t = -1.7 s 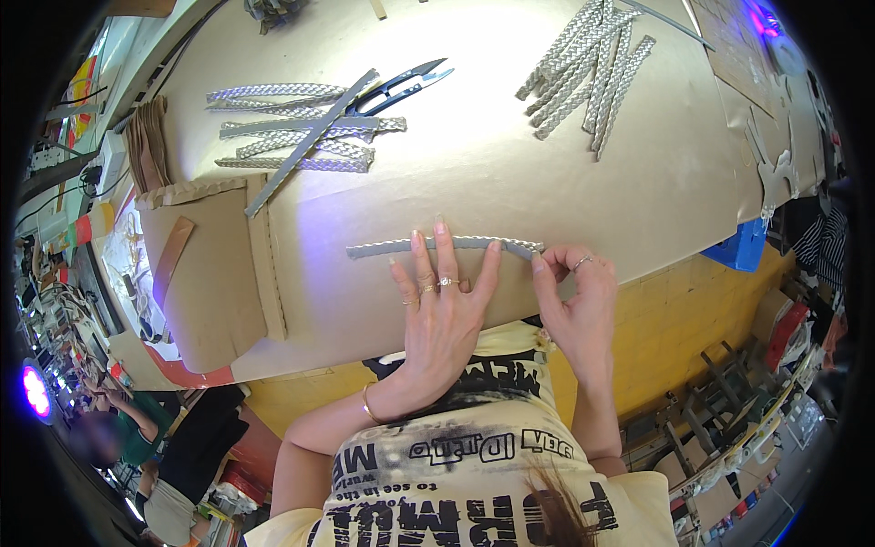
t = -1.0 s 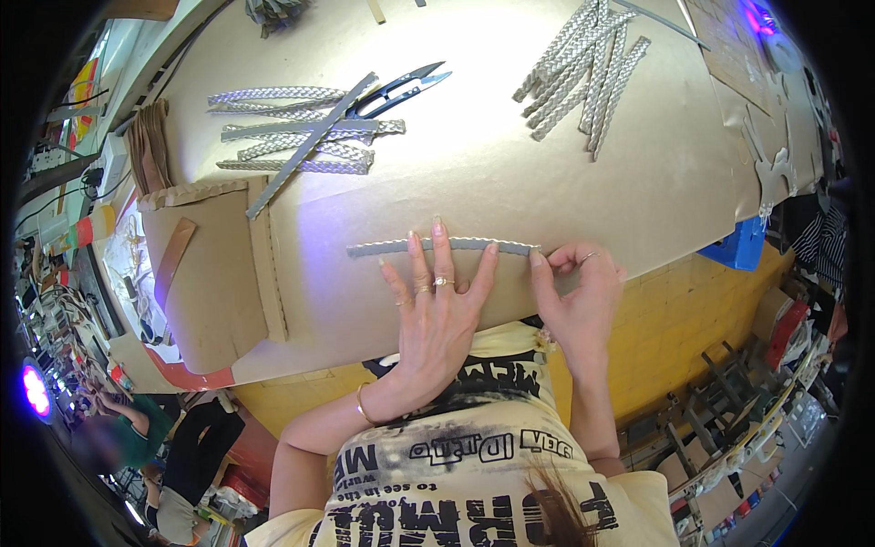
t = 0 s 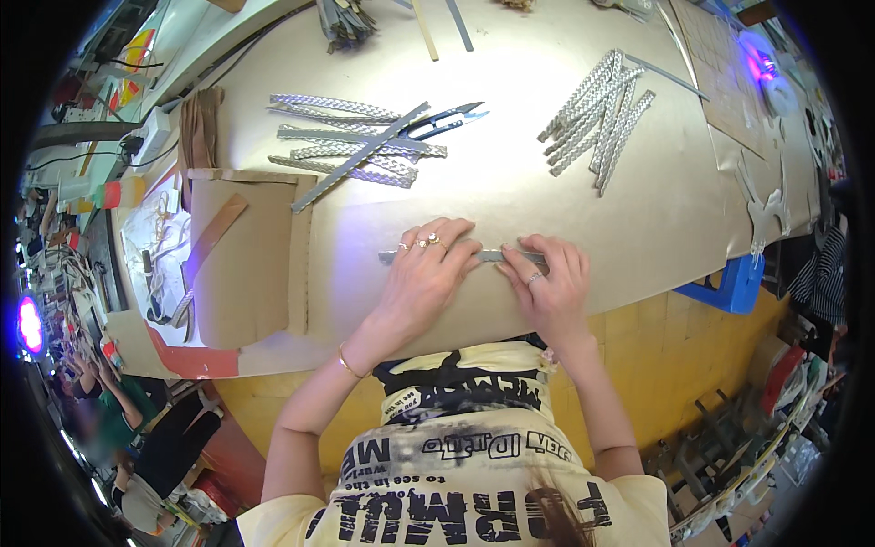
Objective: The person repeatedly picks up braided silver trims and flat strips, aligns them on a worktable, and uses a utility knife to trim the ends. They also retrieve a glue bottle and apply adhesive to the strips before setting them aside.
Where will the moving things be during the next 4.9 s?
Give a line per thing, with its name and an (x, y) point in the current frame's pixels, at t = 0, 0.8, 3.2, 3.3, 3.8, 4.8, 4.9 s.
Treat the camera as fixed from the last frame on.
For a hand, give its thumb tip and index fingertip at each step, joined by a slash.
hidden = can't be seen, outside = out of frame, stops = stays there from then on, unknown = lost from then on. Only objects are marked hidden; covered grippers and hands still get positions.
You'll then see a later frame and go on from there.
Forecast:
braided silver trim with gray backing: (481, 256) (453, 285) (355, 125) stops
flat gray strip: (666, 74) (666, 74) (698, 160) (702, 180) (653, 186) (487, 247) (484, 248)
braided silver trim: hidden hidden (579, 92) (579, 92) (574, 69) (457, 244) (460, 243)
left hand: (473, 266)/(471, 246) (429, 290)/(445, 280) (465, 244)/(471, 227) (537, 177)/(549, 152) (549, 81)/(548, 78) (419, 261)/(420, 230) (420, 254)/(428, 228)
right hand: (508, 269)/(507, 249) (548, 265)/(527, 258) (697, 121)/(680, 123) (704, 161)/(681, 167) (640, 198)/(628, 204) (518, 257)/(521, 265) (517, 257)/(520, 265)

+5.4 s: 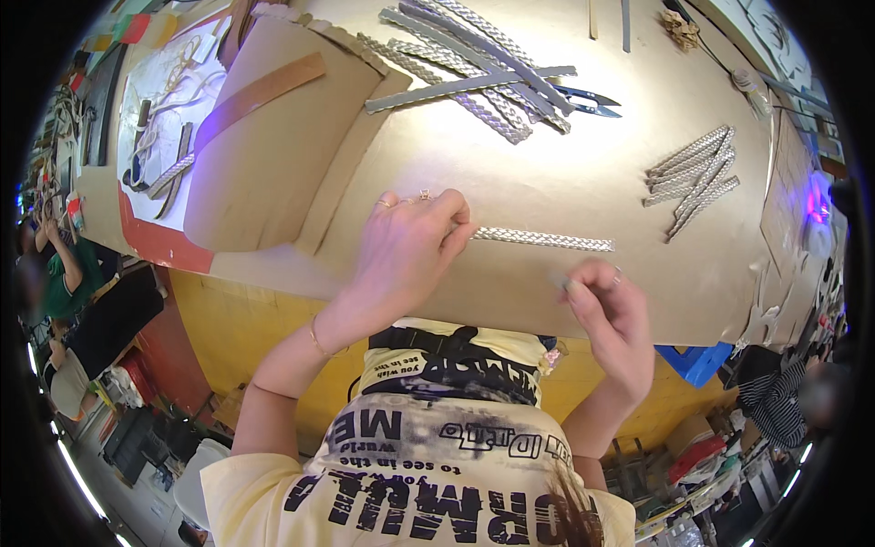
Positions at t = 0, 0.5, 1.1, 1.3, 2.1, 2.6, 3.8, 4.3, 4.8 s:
flat gray strip: (563, 283) (520, 260) (475, 229) (475, 226) (511, 238) (517, 241) (518, 246) stops
braided silver trim: (536, 238) (519, 240) (518, 242) (518, 242) (516, 235) (507, 231) (520, 239) stops
left hand: (471, 234)/(461, 229) (496, 292)/(508, 238) (446, 279)/(449, 247) (451, 273)/(453, 234) (457, 271)/(460, 221) (451, 267)/(455, 223) (484, 291)/(489, 233) (486, 289)/(507, 244) (491, 293)/(514, 251)
right hand: (571, 282)/(563, 289) (532, 262)/(523, 263) (483, 234)/(489, 243) (485, 229)/(491, 236) (482, 227)/(491, 236) (516, 238)/(524, 248) (550, 255)/(556, 265) (547, 256)/(554, 266) (579, 268)/(587, 279)

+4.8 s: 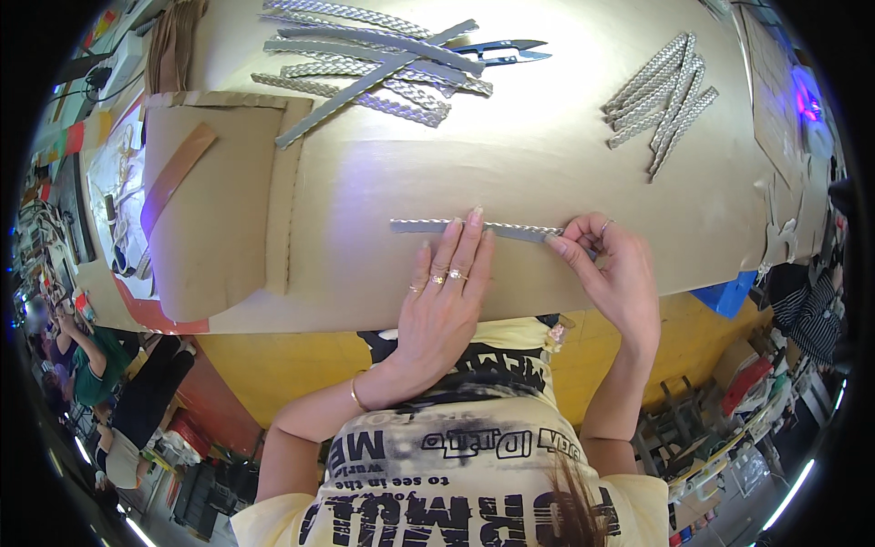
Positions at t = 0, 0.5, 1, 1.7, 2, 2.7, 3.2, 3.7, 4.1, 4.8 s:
flat gray strip: (489, 230) (486, 230) (482, 232) (488, 230) (488, 231) (487, 230) (485, 230) (492, 212) (480, 203) hidden
braided silver trim: (489, 224) (488, 223) (485, 225) (491, 224) (491, 225) (491, 225) (489, 224) (491, 208) (479, 204) hidden
left hand: (473, 283)/(483, 234) (492, 279)/(505, 232) (503, 284)/(511, 233) unknown
right hand: (555, 236)/(569, 245) (556, 229)/(567, 239) (546, 254)/(557, 257) (569, 238)/(577, 244) (568, 237)/(577, 245) (577, 233)/(585, 241) (583, 245)/(603, 225) (577, 259)/(580, 217) (546, 220)/(553, 191) (415, 108)/(394, 67)

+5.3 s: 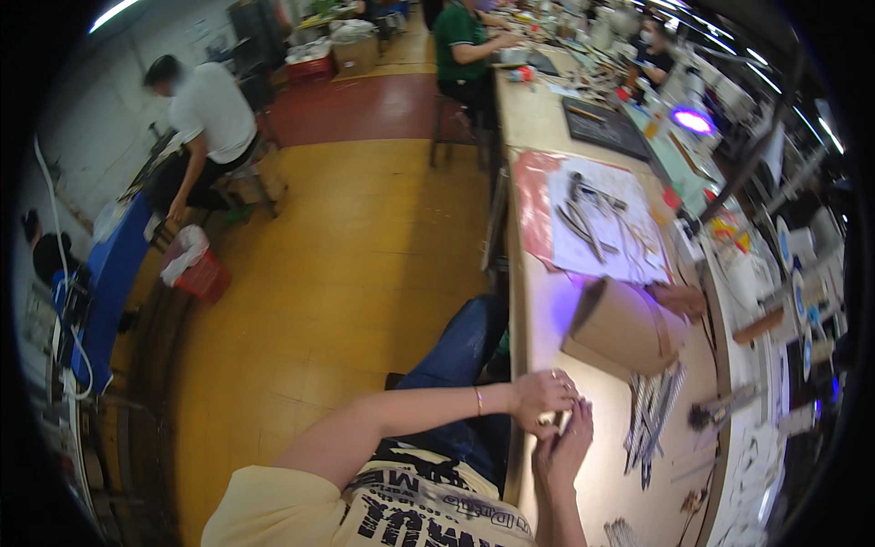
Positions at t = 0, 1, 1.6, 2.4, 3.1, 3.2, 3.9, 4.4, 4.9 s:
left hand: (549, 429)/(567, 408) (518, 358)/(525, 358) (382, 153)/(384, 154) (353, 48)/(356, 53) (323, 39)/(324, 41) (323, 38)/(323, 41) (278, 40)/(279, 42) (264, 48)/(265, 51) (261, 50)/(261, 53)
right hand: (551, 430)/(576, 405) (529, 441)/(542, 427) (463, 267)/(472, 271) (394, 90)/(398, 95) (361, 72)/(365, 76) (360, 70)/(363, 74) (294, 63)/(296, 65) (282, 71)/(284, 74) (270, 70)/(271, 72)

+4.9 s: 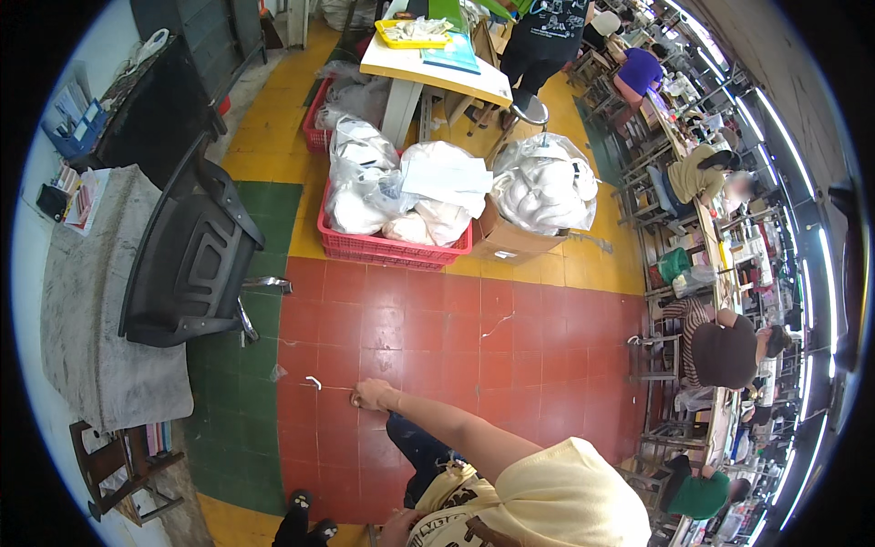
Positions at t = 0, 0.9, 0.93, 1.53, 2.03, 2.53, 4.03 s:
left hand: (431, 514)/(426, 508) (324, 506)/(327, 500) (311, 512)/(314, 507) (197, 530)/(211, 528) outside outside unknown
right hand: (362, 399)/(362, 397) (307, 397)/(307, 391) (298, 407)/(298, 401) (219, 504)/(218, 497) (177, 505)/(176, 502) outside unknown

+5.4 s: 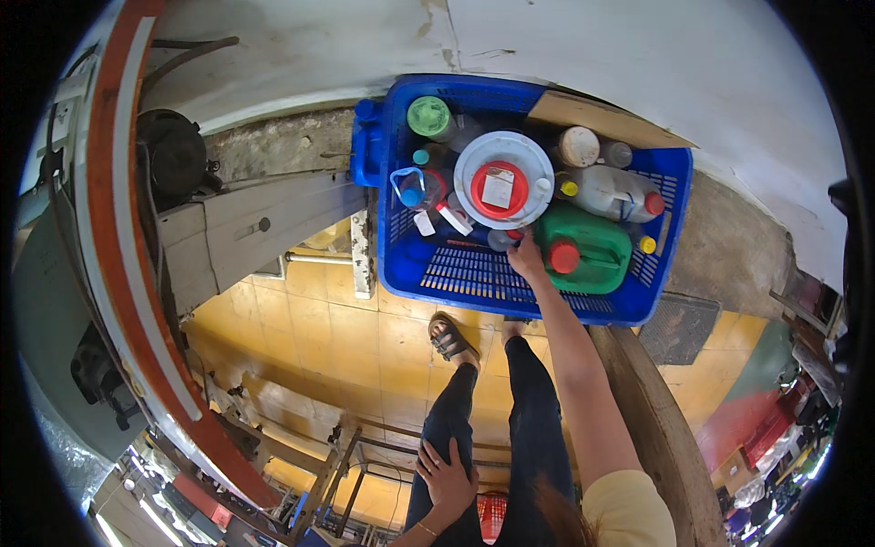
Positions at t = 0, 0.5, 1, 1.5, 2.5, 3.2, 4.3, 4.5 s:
small plastic glue bottle with red collar: (503, 239) (494, 239) (492, 244) (498, 253) (488, 271) (518, 243) (511, 246) (511, 246)
right hand: (506, 246)/(525, 223) (513, 248)/(517, 237) (505, 255)/(505, 253) (510, 284)/(509, 272) (503, 297)/(503, 288) (519, 270)/(519, 261) (556, 295)/(562, 266) (556, 326)/(558, 302)

